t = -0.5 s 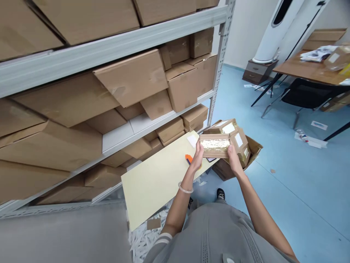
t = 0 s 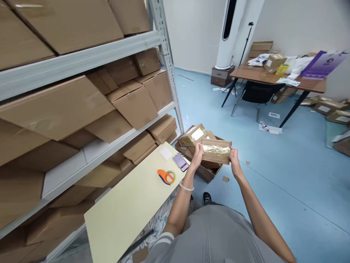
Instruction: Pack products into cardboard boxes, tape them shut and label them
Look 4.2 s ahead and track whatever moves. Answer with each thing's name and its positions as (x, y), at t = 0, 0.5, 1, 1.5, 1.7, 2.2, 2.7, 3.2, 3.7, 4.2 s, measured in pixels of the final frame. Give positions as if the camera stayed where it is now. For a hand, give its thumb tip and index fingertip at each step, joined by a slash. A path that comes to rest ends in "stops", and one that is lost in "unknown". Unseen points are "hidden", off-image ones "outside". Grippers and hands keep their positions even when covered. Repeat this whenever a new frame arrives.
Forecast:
small taped cardboard box: (216, 151) (223, 133) (213, 124) stops
left hand: (200, 144)/(204, 143) (209, 134)/(212, 135) (202, 128)/(205, 130) (195, 131)/(198, 133) (193, 132)/(196, 134) (164, 140)/(165, 135) (102, 251)/(96, 237) outside unknown
right hand: (232, 151)/(228, 147) (241, 146)/(236, 149) (231, 143)/(229, 144) (233, 144)/(229, 143) (237, 144)/(234, 144) (217, 128)/(213, 126) (175, 139)/(170, 140) (166, 186)/(158, 185) outside outside

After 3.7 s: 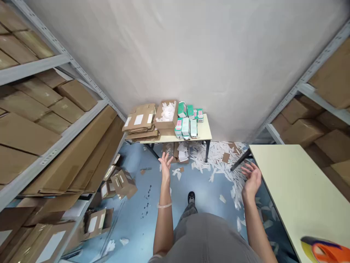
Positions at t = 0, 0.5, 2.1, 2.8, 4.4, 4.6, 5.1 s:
green and pink product box: (190, 110) (190, 110) (190, 110) (202, 106) (307, 179) (304, 184) (311, 181)
left hand: (158, 158)/(164, 151) (153, 140)/(159, 137) (174, 115)/(181, 120) (192, 110)/(194, 113) (313, 176)/(303, 176) (311, 177)/(304, 187) (310, 178)/(315, 191)
right hand: (257, 169)/(250, 163) (221, 143)/(220, 142) (186, 114)/(194, 111) (200, 108)/(204, 107) (322, 181)/(302, 181) (325, 186)/(303, 184) (321, 176)/(322, 183)

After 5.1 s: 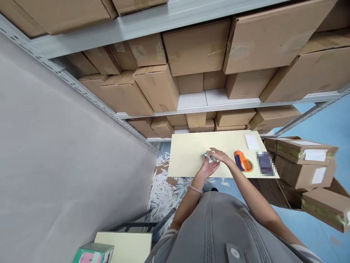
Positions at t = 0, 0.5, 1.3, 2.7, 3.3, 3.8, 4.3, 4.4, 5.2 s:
green and pink product box: (209, 156) (206, 154) (208, 152) (207, 155) (207, 157) (210, 157) (211, 165) stops
mint green tumbler: hidden hidden hidden hidden hidden (214, 145) (221, 144) (220, 141) (213, 136)
left hand: (207, 156)/(215, 156) (205, 159)/(202, 156) (204, 156)/(204, 146) (213, 160)/(207, 147) (209, 159)/(205, 147) (211, 160)/(206, 145) (214, 146)/(213, 135) (224, 151)/(215, 134) (210, 137)/(218, 130)
right hand: (207, 152)/(209, 149) (206, 154)/(205, 146) (215, 144)/(215, 143) (210, 155)/(203, 153) (211, 155)/(202, 150) (219, 142)/(219, 128) (229, 131)/(232, 122) (225, 131)/(230, 122) (229, 147)/(211, 149)

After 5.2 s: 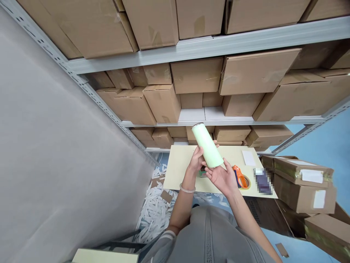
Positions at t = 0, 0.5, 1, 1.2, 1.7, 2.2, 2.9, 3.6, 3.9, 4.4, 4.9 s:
mint green tumbler: (207, 146) (212, 142) (207, 143) (203, 143) (209, 146) (209, 147) (206, 147) (212, 149) (207, 148) (212, 150) (229, 150)
left hand: (204, 146)/(212, 141) (211, 145)/(209, 138) (206, 145)/(206, 142) (200, 144)/(203, 141) (204, 146)/(206, 138) (206, 147)/(209, 142) (196, 142)/(207, 141) (203, 143)/(214, 145) (204, 145)/(207, 143) (222, 158)/(209, 144) (231, 166)/(221, 146)
right hand: (222, 158)/(205, 159) (212, 163)/(221, 151) (208, 164)/(221, 149) (227, 157)/(213, 150) (220, 159)/(212, 154) (209, 166)/(220, 153) (206, 158)/(221, 140) (206, 156)/(217, 141) (213, 161)/(225, 147) (214, 162)/(219, 150) (213, 169)/(212, 157)

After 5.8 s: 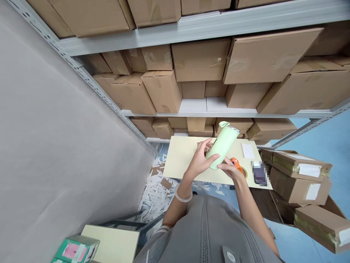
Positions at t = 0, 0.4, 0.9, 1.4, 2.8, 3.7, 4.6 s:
mint green tumbler: (222, 146) (222, 147) (216, 145) (207, 149) (204, 158) (204, 158) hidden
left hand: (220, 156)/(214, 140) (221, 157)/(216, 144) (216, 156)/(209, 141) (202, 151)/(203, 139) (197, 162)/(203, 150) (199, 158)/(202, 151) (199, 159)/(203, 150)
right hand: (217, 165)/(210, 154) (222, 163)/(213, 150) (217, 143)/(220, 132) (207, 149)/(208, 137) (208, 163)/(204, 154) (209, 160)/(211, 149) (204, 161)/(203, 159)

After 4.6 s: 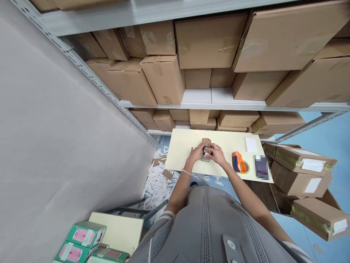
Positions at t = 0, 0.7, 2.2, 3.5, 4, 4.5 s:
left hand: (201, 153)/(206, 144) (201, 154)/(206, 144) (202, 151)/(205, 144) (205, 153)/(207, 147) (204, 156)/(208, 151) (205, 156)/(208, 151)
right hand: (207, 155)/(206, 153) (208, 152)/(206, 153) (207, 149)/(208, 144) (210, 153)/(209, 147) (211, 156)/(208, 152) (211, 155)/(209, 152)

